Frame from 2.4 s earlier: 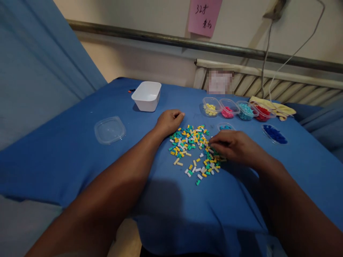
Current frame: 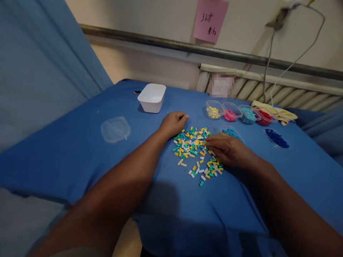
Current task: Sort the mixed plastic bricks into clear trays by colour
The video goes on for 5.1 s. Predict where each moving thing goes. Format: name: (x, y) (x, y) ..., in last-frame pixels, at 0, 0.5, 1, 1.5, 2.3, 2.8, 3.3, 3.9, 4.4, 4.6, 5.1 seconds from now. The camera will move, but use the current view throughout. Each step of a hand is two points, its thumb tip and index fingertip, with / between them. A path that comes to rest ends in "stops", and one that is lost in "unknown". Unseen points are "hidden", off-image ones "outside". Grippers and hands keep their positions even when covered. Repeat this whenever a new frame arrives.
small blue brick: hidden hidden hidden hidden hidden hidden hidden (203, 137) (229, 129) hidden hidden
right hand: (212, 147)/(205, 147) (201, 150)/(198, 151) (213, 137)/(207, 134) (204, 136)/(198, 134) (223, 130)/(218, 127) (210, 138)/(202, 130) (209, 139)/(202, 134) (207, 139)/(202, 138) (231, 130)/(228, 128) (220, 131)/(217, 130) (189, 155)/(185, 158)

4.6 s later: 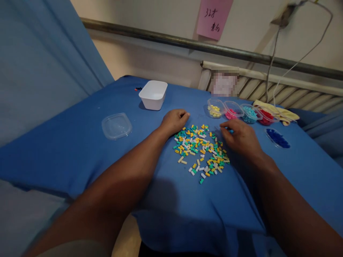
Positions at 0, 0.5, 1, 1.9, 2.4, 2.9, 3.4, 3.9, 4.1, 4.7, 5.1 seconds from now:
right hand: (221, 130)/(217, 129) (189, 153)/(185, 155) (190, 153)/(184, 156) (182, 161)/(176, 162) (185, 163)/(179, 164) (191, 157)/(183, 159) (187, 156)/(181, 154) (235, 130)/(232, 125) (219, 131)/(215, 129) (200, 142)/(194, 141) (191, 147)/(188, 147)

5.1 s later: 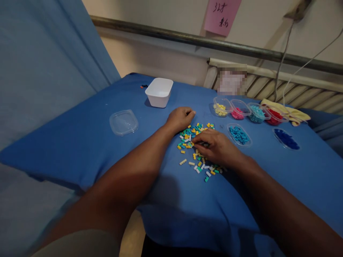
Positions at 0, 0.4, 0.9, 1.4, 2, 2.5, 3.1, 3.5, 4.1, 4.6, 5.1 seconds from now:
small blue brick: hidden hidden hidden hidden (197, 136) (234, 124) (239, 130) hidden hidden hidden hidden
right hand: (196, 144)/(193, 145) (199, 146)/(195, 145) (205, 138)/(202, 138) (203, 140)/(198, 140) (202, 137)/(196, 140) (234, 125)/(230, 124) (241, 131)/(236, 130) (227, 128)/(223, 126) (202, 140)/(196, 140) (205, 137)/(200, 136) (242, 130)/(239, 126)

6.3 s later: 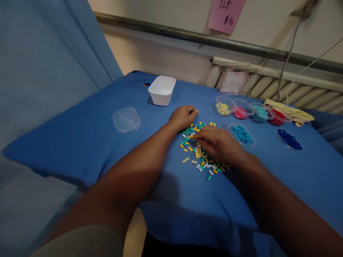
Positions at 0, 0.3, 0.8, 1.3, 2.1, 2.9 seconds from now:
small blue brick: hidden (188, 140) (222, 124) (242, 131) hidden hidden
small blue brick: hidden hidden hidden hidden (187, 141) (200, 134)
right hand: (199, 140)/(192, 141) (192, 142)/(189, 145) (222, 126)/(219, 125) (246, 129)/(244, 131) (193, 143)/(185, 143) (204, 136)/(203, 137)

